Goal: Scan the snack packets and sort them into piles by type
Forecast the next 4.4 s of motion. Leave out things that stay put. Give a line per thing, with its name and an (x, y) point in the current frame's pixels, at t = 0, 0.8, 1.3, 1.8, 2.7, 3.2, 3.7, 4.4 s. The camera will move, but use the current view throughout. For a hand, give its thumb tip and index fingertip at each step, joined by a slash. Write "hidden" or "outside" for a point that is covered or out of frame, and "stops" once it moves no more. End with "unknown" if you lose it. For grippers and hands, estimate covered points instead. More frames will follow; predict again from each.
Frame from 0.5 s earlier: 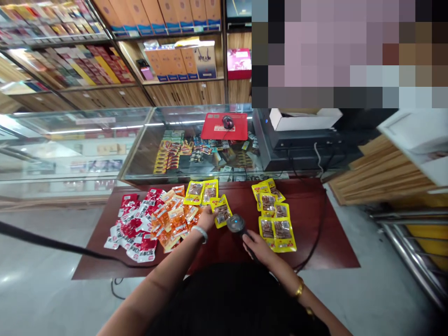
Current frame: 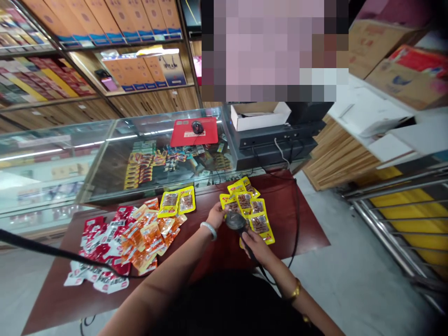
black handheld barcode scanner: (237, 223) (242, 216) (206, 215) (179, 213) (227, 211) (257, 215) (232, 215) (218, 217)
yellow snack packet: (230, 205) (272, 205) stops
yellow snack packet: (169, 203) (169, 203) (169, 203) (170, 204) (218, 214) (249, 228) hidden hidden
left hand: (231, 206)/(230, 204) (213, 206)/(213, 206) (178, 207)/(176, 204) (172, 211)/(161, 204) (215, 213)/(215, 215) (249, 209)/(249, 209) (194, 209)/(191, 207) (192, 201)/(191, 203)
right hand: (242, 232)/(243, 239) (247, 224)/(248, 230) (210, 222)/(215, 228) (181, 219)/(188, 225) (231, 219)/(234, 228) (261, 223)/(260, 230) (236, 223)/(240, 231) (221, 225)/(225, 233)

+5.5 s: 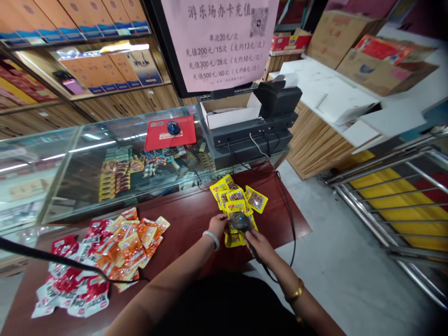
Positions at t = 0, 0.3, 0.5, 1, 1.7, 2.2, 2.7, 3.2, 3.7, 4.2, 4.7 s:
black handheld barcode scanner: (241, 223) (238, 226) (219, 234) (163, 255) (176, 235) (172, 231) (186, 207) (199, 200) (189, 210) (189, 217) (190, 209)
orange snack packet: hidden hidden hidden hidden (117, 250) (124, 244) (184, 206) (195, 198) stops
orange snack packet: hidden hidden hidden hidden hidden hidden hidden hidden hidden (139, 232) (195, 216)
left hand: (234, 218)/(230, 218) (226, 220)/(223, 219) (197, 225)/(195, 225) (133, 259)/(117, 259) (133, 257)/(124, 261) (140, 253)/(135, 253) (192, 217)/(190, 216) (202, 208)/(201, 208) (143, 231)/(144, 225) (141, 232)/(139, 231) (186, 211)/(187, 217)
right hand: (245, 231)/(246, 238) (243, 235)/(245, 243) (225, 245)/(228, 250) (164, 268)/(174, 263) (179, 243)/(186, 247) (176, 238)/(184, 243) (189, 213)/(192, 220) (201, 205)/(206, 215) (192, 215)/(198, 224) (192, 223)/(198, 231) (195, 216)/(199, 224)

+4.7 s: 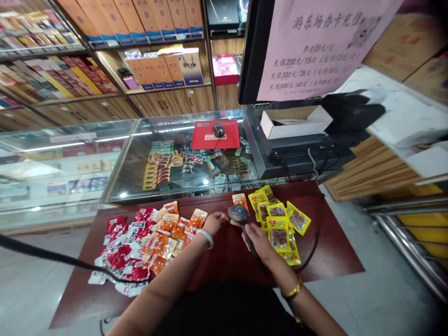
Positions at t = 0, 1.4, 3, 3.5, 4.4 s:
black handheld barcode scanner: (239, 216) (254, 225) (251, 230) (253, 227) (237, 234)
orange snack packet: (197, 220) (197, 220) (197, 220) (197, 220) (197, 229)
right hand: (247, 225)/(247, 233) (259, 235)/(259, 245) (257, 240)/(257, 250) (259, 237)/(259, 247) (243, 244)/(244, 251)

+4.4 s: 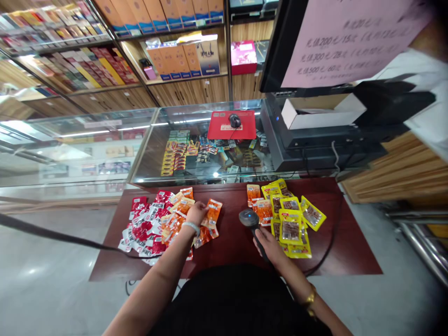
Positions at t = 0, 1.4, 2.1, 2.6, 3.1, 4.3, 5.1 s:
black handheld barcode scanner: (249, 220) (244, 227) (251, 232) (247, 231) (208, 239) (228, 225) (261, 219)
orange snack packet: (212, 212) (261, 217) (261, 217) hidden hidden hidden hidden
orange snack packet: hidden (211, 230) (233, 211) (264, 227) (264, 227) (264, 227) hidden
orange snack packet: hidden hidden hidden hidden (179, 222) (221, 222) (262, 205)
left hand: (208, 209)/(205, 210) (206, 239)/(206, 227) (231, 211)/(229, 209) (239, 219)/(239, 216) (181, 232)/(182, 218) (218, 220)/(223, 217) (242, 213)/(241, 209)
right hand: (255, 229)/(255, 237) (251, 236)/(248, 240) (258, 241)/(257, 248) (253, 241)/(252, 246) (214, 247)/(216, 248) (235, 234)/(235, 238) (268, 229)/(266, 238)

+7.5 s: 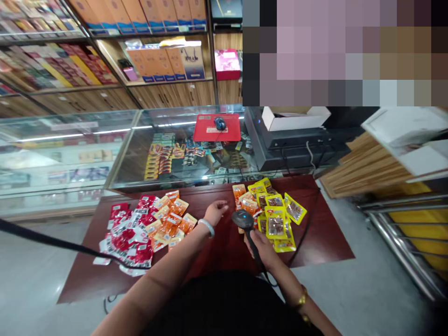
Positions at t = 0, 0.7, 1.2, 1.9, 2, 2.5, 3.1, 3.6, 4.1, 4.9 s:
black handheld barcode scanner: (244, 221) (223, 226) (231, 224) (223, 230) (221, 231) (223, 230) (236, 226) (232, 226) (223, 233) (240, 224)
orange snack packet: (187, 224) (199, 224) (213, 221) (235, 217) (235, 217) (235, 217) hidden hidden hidden hidden
orange snack packet: hidden hidden hidden (181, 235) (180, 235) (189, 222) (225, 204) (245, 200) stops
orange snack packet: hidden hidden hidden hidden hidden hidden (184, 237) (184, 237) (185, 237) (227, 211)
left hand: (229, 207)/(226, 204) (198, 225)/(195, 219) unknown
right hand: (250, 230)/(248, 239) (230, 235)/(233, 243) (239, 234)/(238, 241) (230, 238)/(232, 245) (228, 240)/(230, 246) (229, 240)/(230, 246) (244, 234)/(242, 242) (239, 235)/(238, 242) (228, 241)/(230, 246) (246, 234)/(245, 243)

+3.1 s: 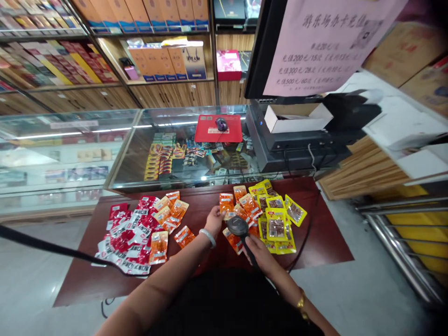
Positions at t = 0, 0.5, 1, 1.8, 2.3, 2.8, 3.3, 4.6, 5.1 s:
black handheld barcode scanner: (238, 228) (234, 228) (224, 234) (242, 226) (237, 226) (229, 229) (229, 224) (200, 219) (203, 215)
orange snack packet: (227, 205) (247, 202) (247, 202) (247, 202) hidden hidden hidden hidden hidden
orange snack packet: (185, 237) (185, 237) (187, 239) (232, 214) hidden hidden hidden hidden hidden
orange snack packet: (190, 261) (190, 261) (190, 261) (191, 260) (191, 259) (207, 234) (219, 225) (241, 210) (241, 210)
orange snack packet: (179, 211) (179, 211) (179, 211) (179, 211) (179, 211) (179, 211) (179, 211) (196, 214) hidden
left hand: (229, 209)/(227, 209) (195, 230)/(194, 223) (190, 237)/(184, 233) (230, 218)/(224, 216) (182, 262)/(183, 246) (208, 237)/(207, 230) (221, 231)/(219, 224) (195, 219)/(191, 216) unknown
right hand: (246, 237)/(244, 244) (241, 237)/(240, 244) (230, 243)/(232, 248) (248, 237)/(247, 245) (243, 236)/(243, 243) (235, 237)/(234, 243) (236, 234)/(235, 240) (206, 225)/(209, 233) (211, 222)/(212, 230)

